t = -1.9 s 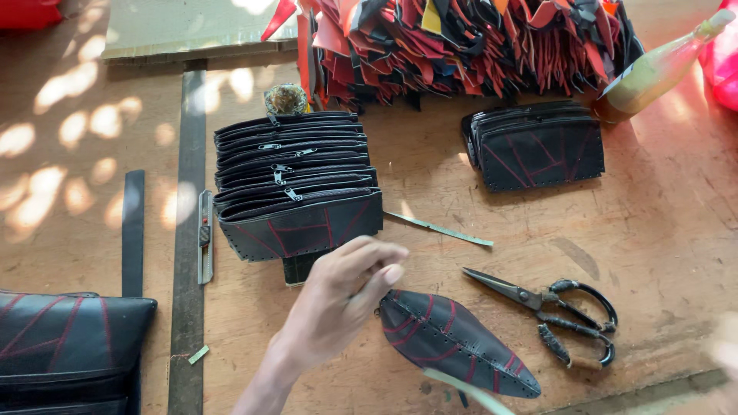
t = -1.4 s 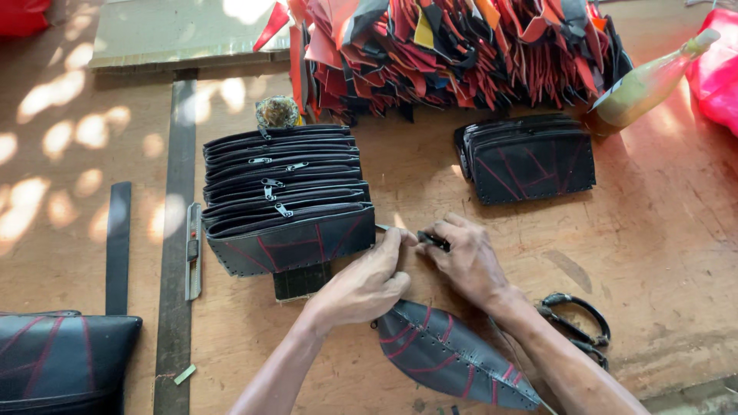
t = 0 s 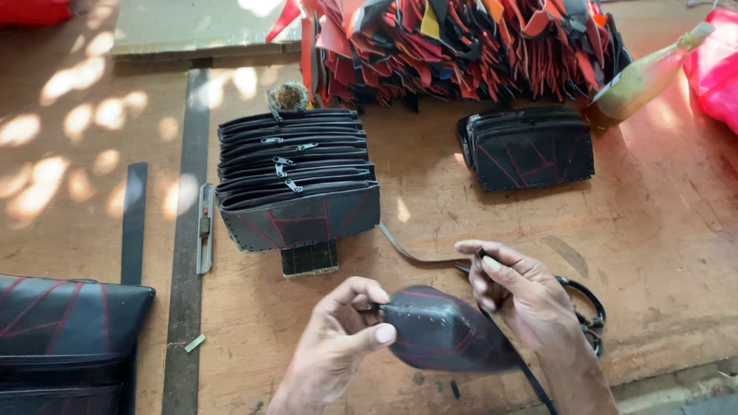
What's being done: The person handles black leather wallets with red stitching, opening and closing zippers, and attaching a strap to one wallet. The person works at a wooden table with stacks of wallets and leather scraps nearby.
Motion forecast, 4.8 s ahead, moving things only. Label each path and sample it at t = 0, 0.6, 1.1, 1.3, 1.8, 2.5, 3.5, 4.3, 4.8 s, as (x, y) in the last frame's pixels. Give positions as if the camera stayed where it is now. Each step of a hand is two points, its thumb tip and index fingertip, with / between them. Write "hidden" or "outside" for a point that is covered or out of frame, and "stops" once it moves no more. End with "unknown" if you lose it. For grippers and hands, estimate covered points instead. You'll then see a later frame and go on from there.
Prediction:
black leather pouch with red stitching: (447, 332) (369, 309) (384, 307) (371, 302) (371, 301) (381, 296) (396, 295) (397, 292) (381, 302)
thin black leather strip with pale green backing: (515, 357) (493, 321) (407, 299) (406, 296) (461, 338) (455, 308) (465, 316) (457, 314) (437, 334)
left hand: (397, 334)/(385, 301) (371, 354)/(357, 306) (422, 332)/(423, 313) (419, 328)/(418, 307) (363, 332)/(358, 288) (397, 333)/(395, 306) (416, 339)/(414, 314) (413, 341)/(421, 315) (402, 352)/(407, 319)
right hand: (491, 262)/(467, 252) (470, 337)/(444, 307) (459, 281)/(400, 232) (425, 303)/(405, 260) (448, 346)/(437, 331) (428, 332)/(438, 315) (434, 337)/(451, 321) (449, 337)/(456, 305) (441, 360)/(439, 324)

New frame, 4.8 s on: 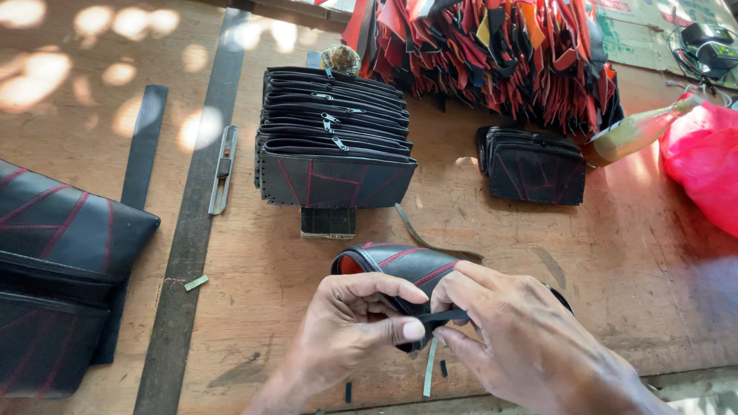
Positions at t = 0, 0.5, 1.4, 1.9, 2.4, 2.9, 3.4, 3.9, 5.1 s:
black leather pouch with red stitching: (404, 277) (414, 289) (408, 294) (406, 295) (399, 295) (403, 268) (392, 280) (402, 276) (398, 282)
thin black leather strip with pale green backing: (447, 316) (475, 322) (458, 308) (449, 307) (444, 313) (442, 303) (434, 329) (395, 348) (373, 353)
left hand: (416, 326)/(422, 297) (426, 340)/(403, 299) (416, 332)/(389, 295) (402, 332)/(377, 292) (394, 326)/(376, 287) (415, 310)/(388, 266) (366, 349)/(373, 277) (410, 350)/(398, 304) (397, 361)/(390, 310)
right hand: (444, 341)/(447, 308) (490, 333)/(492, 312) (497, 296)/(500, 293) (481, 290)/(483, 290) (471, 291)/(471, 289) (459, 307)/(453, 297) (414, 344)/(420, 334) (386, 356)/(399, 344) (393, 356)/(384, 336)

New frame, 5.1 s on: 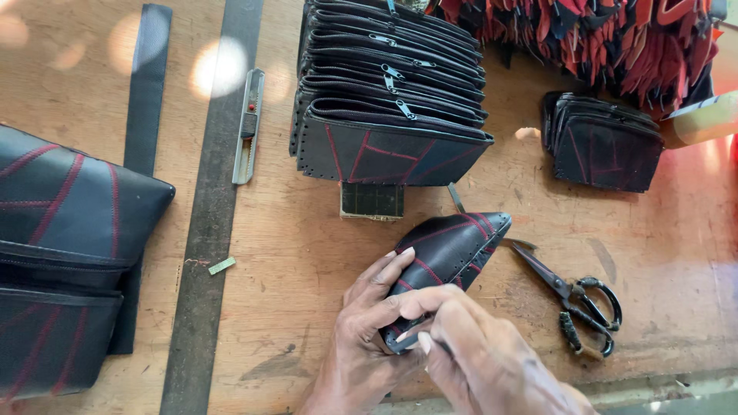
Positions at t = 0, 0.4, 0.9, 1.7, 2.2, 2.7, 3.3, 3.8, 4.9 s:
black leather pouch with red stitching: (441, 263) (439, 265) (443, 262) (442, 266) (444, 259) (444, 260) (444, 260) (441, 261) (436, 298)
thin black leather strip with pale green backing: (411, 340) (413, 340) (436, 341) (440, 324) (445, 305) (453, 282) (453, 280) (453, 279) (458, 300)
left hand: (434, 347)/(432, 294) (398, 360)/(412, 299) (406, 350)/(405, 291) (400, 358)/(403, 297) (422, 320)/(409, 279) (425, 303)/(413, 263) (421, 304)/(413, 264) (424, 303)/(417, 262) (438, 312)/(428, 246)
right hand: (434, 345)/(428, 325) (429, 346)/(433, 329) (426, 345)/(446, 340) (445, 321)/(450, 309) (436, 314)/(447, 300) (472, 268)/(488, 254) (469, 266)/(484, 255) (470, 266)/(487, 254) (472, 295)/(487, 282)

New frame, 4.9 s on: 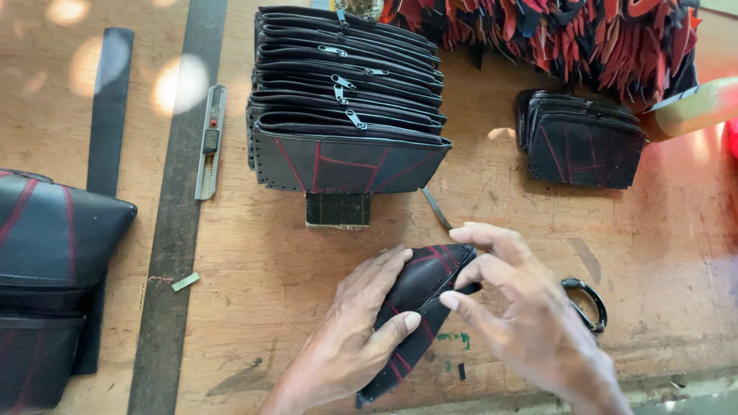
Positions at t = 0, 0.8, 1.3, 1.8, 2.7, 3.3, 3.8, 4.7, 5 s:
black leather pouch with red stitching: (413, 305) (420, 300) (418, 301) (413, 304) (413, 308) (415, 312) (403, 317) (394, 340) (400, 341)
thin black leather strip with pale green backing: (434, 307) (440, 293) (439, 290) (435, 286) (452, 267) (452, 269) (444, 271) (415, 401) (421, 397)
left hand: (414, 319)/(404, 252) (410, 318)/(405, 257) (416, 317)/(406, 249) (416, 299)/(409, 244) (430, 285)/(437, 244) (430, 291)/(434, 251) (423, 299)/(413, 252) (420, 383)/(435, 336) (431, 384)/(441, 331)
right hand: (447, 301)/(462, 288) (460, 277)/(472, 266) (453, 275)/(470, 264) (446, 274)/(463, 263) (478, 259)/(492, 248) (474, 252)/(480, 247) (458, 249)/(451, 251) (465, 414)/(488, 414) (463, 394)/(481, 395)

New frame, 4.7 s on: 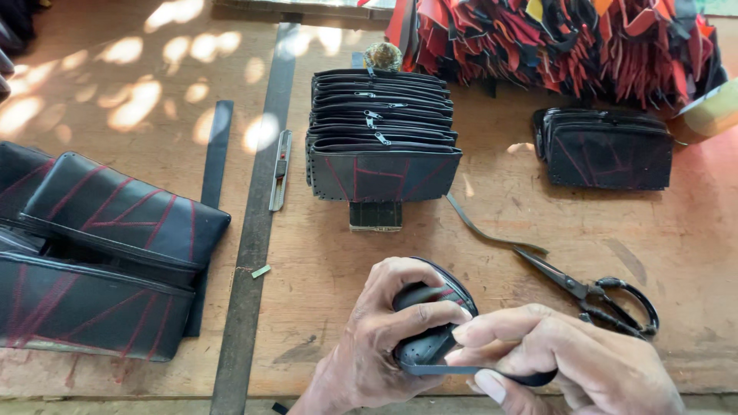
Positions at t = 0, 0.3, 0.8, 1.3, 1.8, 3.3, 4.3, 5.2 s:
black leather pouch with red stitching: (429, 323) (434, 323) (428, 329) (413, 326) (421, 331) (402, 333) (384, 344) (361, 315)
thin black leather strip with pale green backing: (447, 370) (454, 371) (443, 369) (430, 370) (427, 361) (425, 350) (409, 348) (343, 338)
left hand: (456, 364)/(462, 315) (465, 364)/(467, 310) (450, 384)/(469, 320) outside/(444, 311) (452, 394)/(435, 299) (437, 375)/(414, 298) (392, 382)/(373, 325) (341, 319)/(298, 240)
right hand: (489, 376)/(510, 377) (492, 369)/(510, 370) (476, 365)/(483, 360) (462, 359)/(483, 363) (446, 352)/(462, 343) (423, 354)/(440, 339) (425, 319)/(431, 324) (457, 320)/(415, 281)

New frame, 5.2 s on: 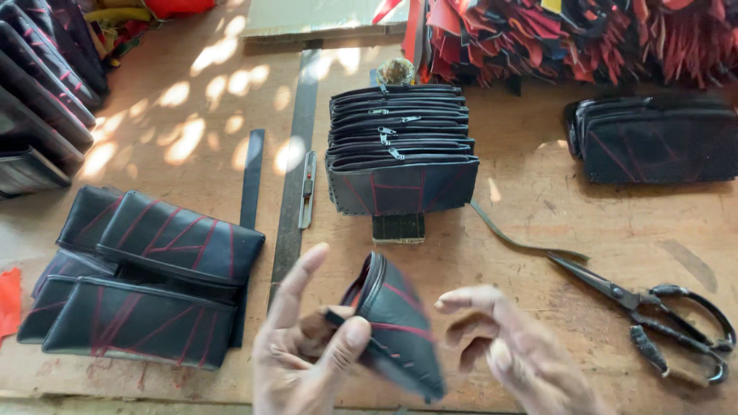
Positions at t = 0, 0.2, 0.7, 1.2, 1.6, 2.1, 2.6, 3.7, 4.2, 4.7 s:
black leather pouch with red stitching: (392, 329) (434, 313) (442, 292) (424, 293) (441, 276) (444, 273) (444, 271) (404, 334) (418, 328) (580, 331)
thin black leather strip with pale green backing: (375, 352) (432, 322) (434, 308) (435, 297) (451, 292) (446, 291) (462, 282) hidden hidden hidden
black-handled scissors: (635, 303) (635, 303) (635, 303) (635, 303) (603, 331) (585, 360) (516, 374) (619, 333) (638, 300) (638, 300)
left hand: (371, 333)/(329, 256) (427, 344)/(394, 254) (455, 312)/(439, 258) (418, 318)/(407, 289) (428, 315)/(433, 273) (429, 299)/(426, 271) (432, 313)/(430, 275) (431, 354)/(448, 298) (452, 320)/(473, 284) (440, 352)/(447, 337)
right hand: (486, 335)/(444, 294) (507, 296)/(459, 277) (485, 269)/(470, 249) (575, 311)/(555, 284) (646, 373)/(643, 334) (572, 374)/(568, 345) (520, 387)/(534, 384) (651, 369)/(657, 335) (499, 358)/(477, 333) (534, 368)/(538, 340)

